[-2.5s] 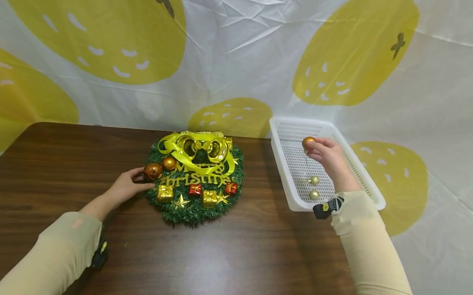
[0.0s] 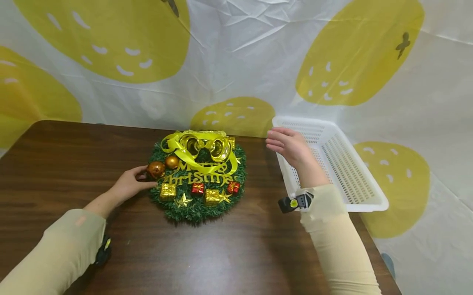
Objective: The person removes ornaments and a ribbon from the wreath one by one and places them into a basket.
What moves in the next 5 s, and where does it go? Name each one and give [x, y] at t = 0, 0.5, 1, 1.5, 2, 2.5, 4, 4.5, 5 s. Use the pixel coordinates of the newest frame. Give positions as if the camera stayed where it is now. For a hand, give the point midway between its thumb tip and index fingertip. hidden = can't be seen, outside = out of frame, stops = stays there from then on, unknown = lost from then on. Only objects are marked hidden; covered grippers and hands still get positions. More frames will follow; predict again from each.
small matte orange bauble: [172, 161] [172, 161] [172, 161] [172, 161] [172, 161] [172, 163] [175, 158] [182, 150] [192, 143]
right hand: [271, 132] [241, 128] [212, 134] [192, 143] [180, 149] [175, 152] [178, 156] [184, 149] [195, 141]

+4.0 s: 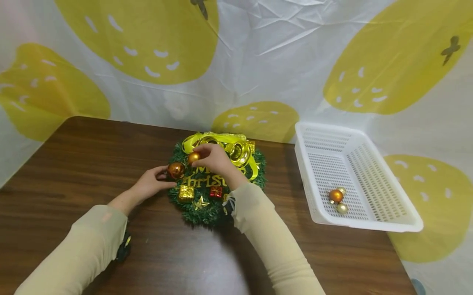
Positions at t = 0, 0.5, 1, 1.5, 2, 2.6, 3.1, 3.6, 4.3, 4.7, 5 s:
small matte orange bauble: [194, 158] [202, 151] [212, 145] [226, 140] [240, 137] [268, 134] [301, 131] [324, 137] [334, 156] hidden hidden
right hand: [197, 157] [203, 150] [214, 143] [227, 138] [240, 136] [267, 135] [299, 130] [321, 135] [328, 153] [327, 154] [312, 141]

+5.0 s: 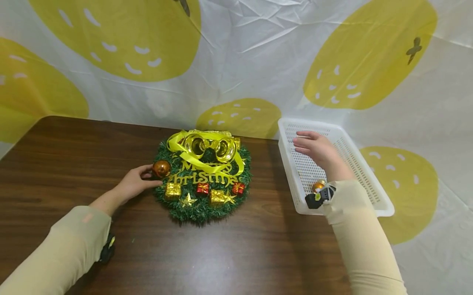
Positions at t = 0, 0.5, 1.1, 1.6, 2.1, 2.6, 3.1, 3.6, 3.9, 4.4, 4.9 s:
large shiny copper bauble: [162, 168] [162, 168] [162, 168] [162, 168] [162, 168] [160, 169] [160, 167] [160, 162] [163, 155] [176, 147] [198, 135]
right hand: [295, 137] [253, 126] [209, 136] [184, 145] [172, 152] [167, 158] [166, 164] [165, 158] [168, 152] [181, 144] [202, 132]

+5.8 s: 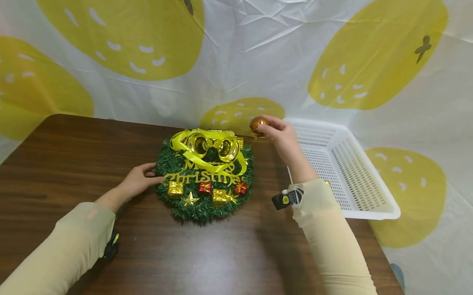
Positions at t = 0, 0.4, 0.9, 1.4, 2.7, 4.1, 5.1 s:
large shiny copper bauble: [259, 125] [281, 126] [304, 129] [320, 140] [315, 164] hidden [315, 201]
right hand: [260, 123] [282, 124] [304, 126] [318, 136] [308, 161] [253, 139] [240, 152]

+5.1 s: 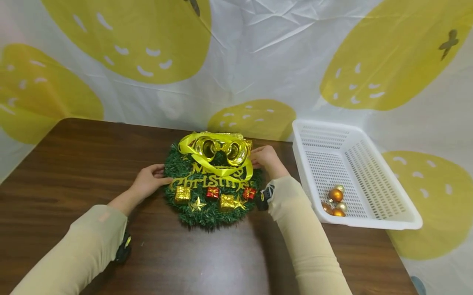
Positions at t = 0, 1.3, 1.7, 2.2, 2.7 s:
yellow satin ribbon: [217, 157] [222, 154] [226, 150] [236, 145] [254, 142]
right hand: [248, 155] [261, 139] [263, 132] [269, 122] [284, 115]

